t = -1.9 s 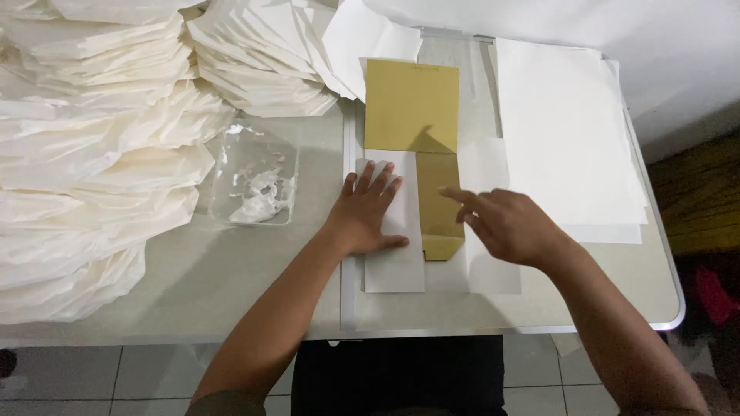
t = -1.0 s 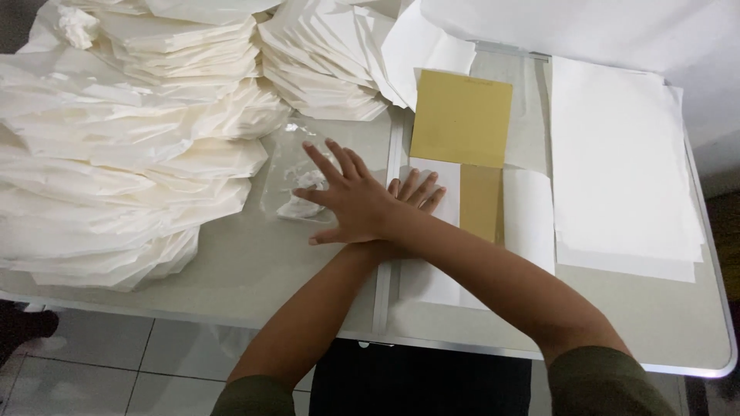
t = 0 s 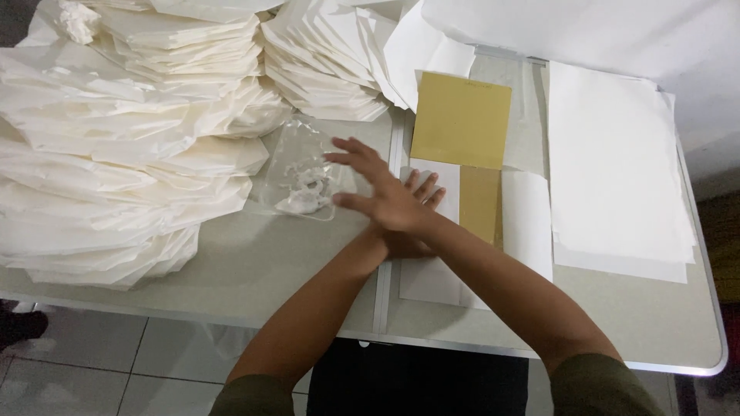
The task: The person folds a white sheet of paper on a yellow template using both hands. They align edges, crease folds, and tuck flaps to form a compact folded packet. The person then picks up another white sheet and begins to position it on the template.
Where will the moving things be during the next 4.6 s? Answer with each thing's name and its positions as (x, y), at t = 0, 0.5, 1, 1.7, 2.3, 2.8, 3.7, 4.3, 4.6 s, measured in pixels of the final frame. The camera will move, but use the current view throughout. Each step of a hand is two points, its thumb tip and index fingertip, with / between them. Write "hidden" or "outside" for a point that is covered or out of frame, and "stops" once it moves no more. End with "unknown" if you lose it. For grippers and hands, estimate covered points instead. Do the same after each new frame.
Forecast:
white paper sheet: (449, 210) (450, 231) stops
left hand: (437, 232)/(445, 191) (448, 253)/(440, 186) stops
right hand: (330, 198)/(323, 154) (491, 210)/(474, 172) (473, 201)/(459, 170) (469, 202)/(454, 185) (469, 221)/(454, 202) (495, 251)/(469, 213) (478, 287)/(453, 258) (482, 309)/(454, 275) (485, 320)/(461, 287)

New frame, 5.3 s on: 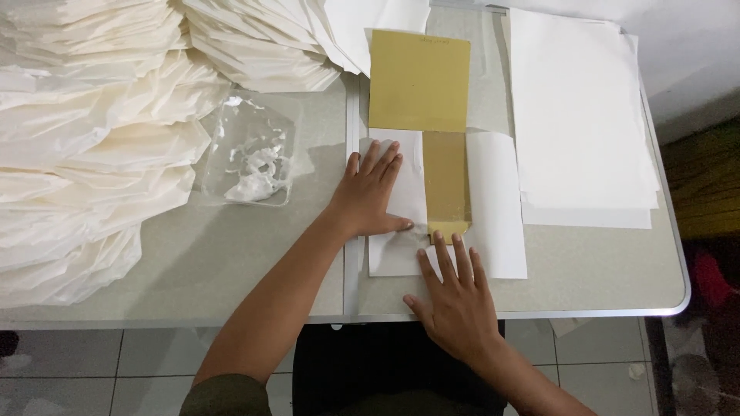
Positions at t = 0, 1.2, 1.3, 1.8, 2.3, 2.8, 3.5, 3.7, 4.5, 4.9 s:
right hand: (405, 298)/(420, 250) (391, 283)/(422, 222) (394, 296)/(419, 233) (388, 293)/(414, 234) (398, 294)/(424, 239) (399, 321)/(419, 271) (402, 244)/(432, 199) (395, 209)/(421, 163) (395, 187)/(416, 145) (400, 179)/(425, 133)

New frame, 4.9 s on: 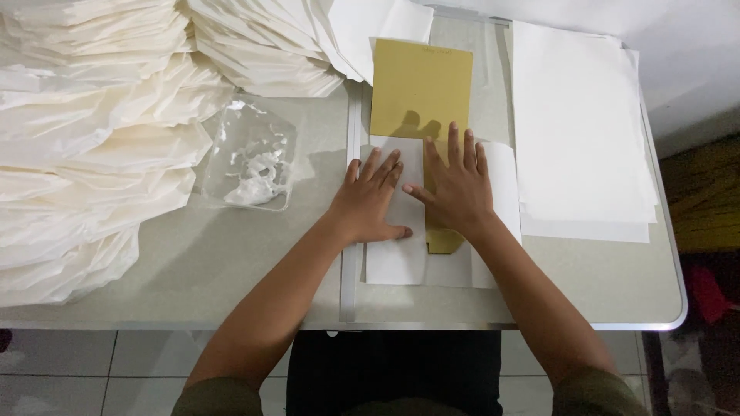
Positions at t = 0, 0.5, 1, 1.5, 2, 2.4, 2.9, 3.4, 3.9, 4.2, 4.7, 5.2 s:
right hand: (401, 187)/(427, 141) (393, 197)/(414, 151) (403, 181)/(430, 128) (398, 198)/(416, 153) (460, 158)/(499, 118) (508, 196)/(569, 157) (492, 205)/(542, 166) (496, 200)/(543, 152) (429, 205)/(451, 143) (419, 210)/(435, 151) (417, 209)/(433, 152) (422, 214)/(428, 155)

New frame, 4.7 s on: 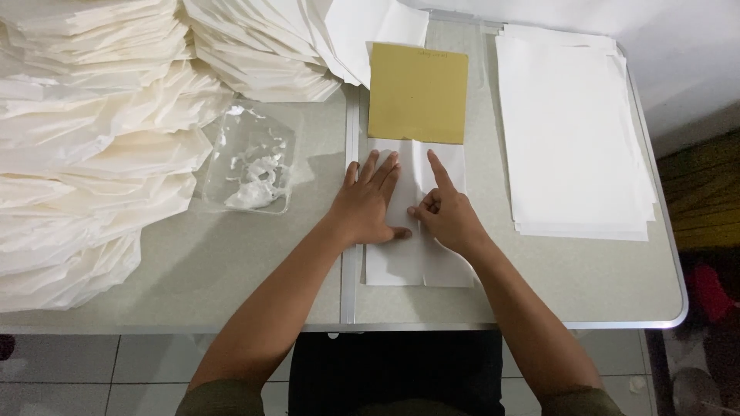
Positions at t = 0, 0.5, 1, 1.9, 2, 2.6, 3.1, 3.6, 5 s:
left hand: (411, 236)/(398, 169) (414, 230)/(398, 170) (418, 227)/(398, 170) (417, 225)/(399, 169) (417, 226)/(398, 169) (419, 221)/(398, 169) (414, 210)/(398, 168) (412, 210)/(399, 168) (419, 253)/(400, 169)
right hand: (415, 211)/(430, 154) (420, 215)/(425, 157) (412, 192)/(465, 130) (400, 155)/(461, 88) (401, 149)/(463, 85) (420, 182)/(469, 122) (408, 232)/(448, 173) (408, 259)/(455, 199) (403, 215)/(449, 142)

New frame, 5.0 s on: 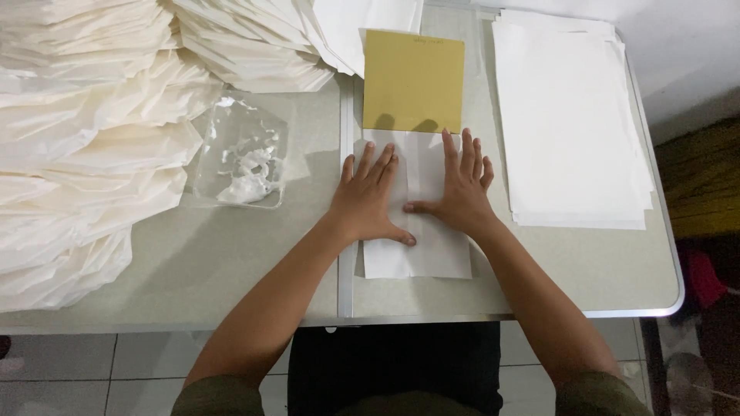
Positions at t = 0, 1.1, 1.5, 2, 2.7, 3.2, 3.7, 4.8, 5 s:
yellow cardboard template: (413, 91) (413, 91) (414, 90) (413, 91) (414, 90) (420, 89) (419, 120) (418, 138) (419, 142)
left hand: (416, 246)/(395, 161) (421, 232)/(405, 159) (417, 222)/(410, 164) (407, 197)/(408, 170) (409, 198)/(409, 160) (412, 199)/(410, 159) (410, 199)/(407, 159) (363, 161)/(367, 157) (361, 156)/(363, 143)
right hand: (399, 207)/(445, 132) (401, 191)/(439, 122) (407, 177)/(442, 118) (411, 175)/(435, 128) (443, 155)/(468, 104) (454, 142)/(484, 92) (467, 136)/(519, 92) (465, 153)/(470, 119) (467, 151)/(464, 139)

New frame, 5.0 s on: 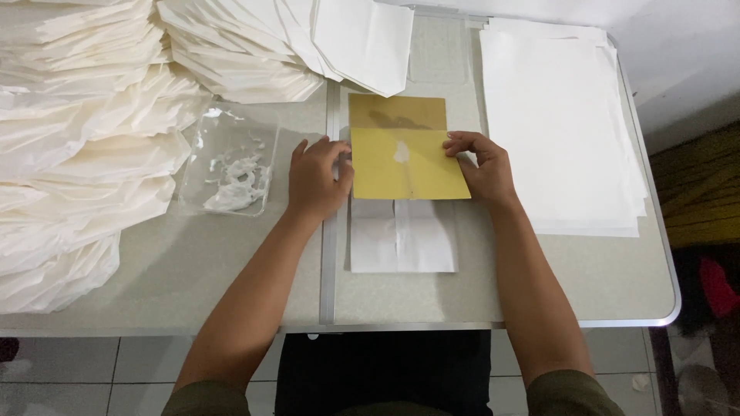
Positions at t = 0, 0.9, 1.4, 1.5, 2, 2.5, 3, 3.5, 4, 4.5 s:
white paper sheet: (402, 222) (407, 232) (408, 234) (411, 232) (412, 234) (413, 232) (413, 228) (402, 223) (405, 211) (411, 205)
left hand: (346, 165)/(349, 151) (386, 194)/(403, 169) (393, 199)/(398, 176) (391, 200)/(395, 176) (386, 197)/(400, 175) (387, 198)/(401, 176) (387, 199)/(400, 176) (391, 193)/(398, 179) (393, 187)/(393, 186) (396, 191)/(393, 187)
right hand: (453, 159)/(449, 147) (440, 177)/(429, 150) (436, 225)/(434, 198) (434, 265)/(432, 239) (386, 320)/(394, 276) (376, 327)/(392, 258) (378, 308)/(400, 236) (372, 299)/(394, 227) (372, 288)/(391, 215) (368, 281)/(402, 201)

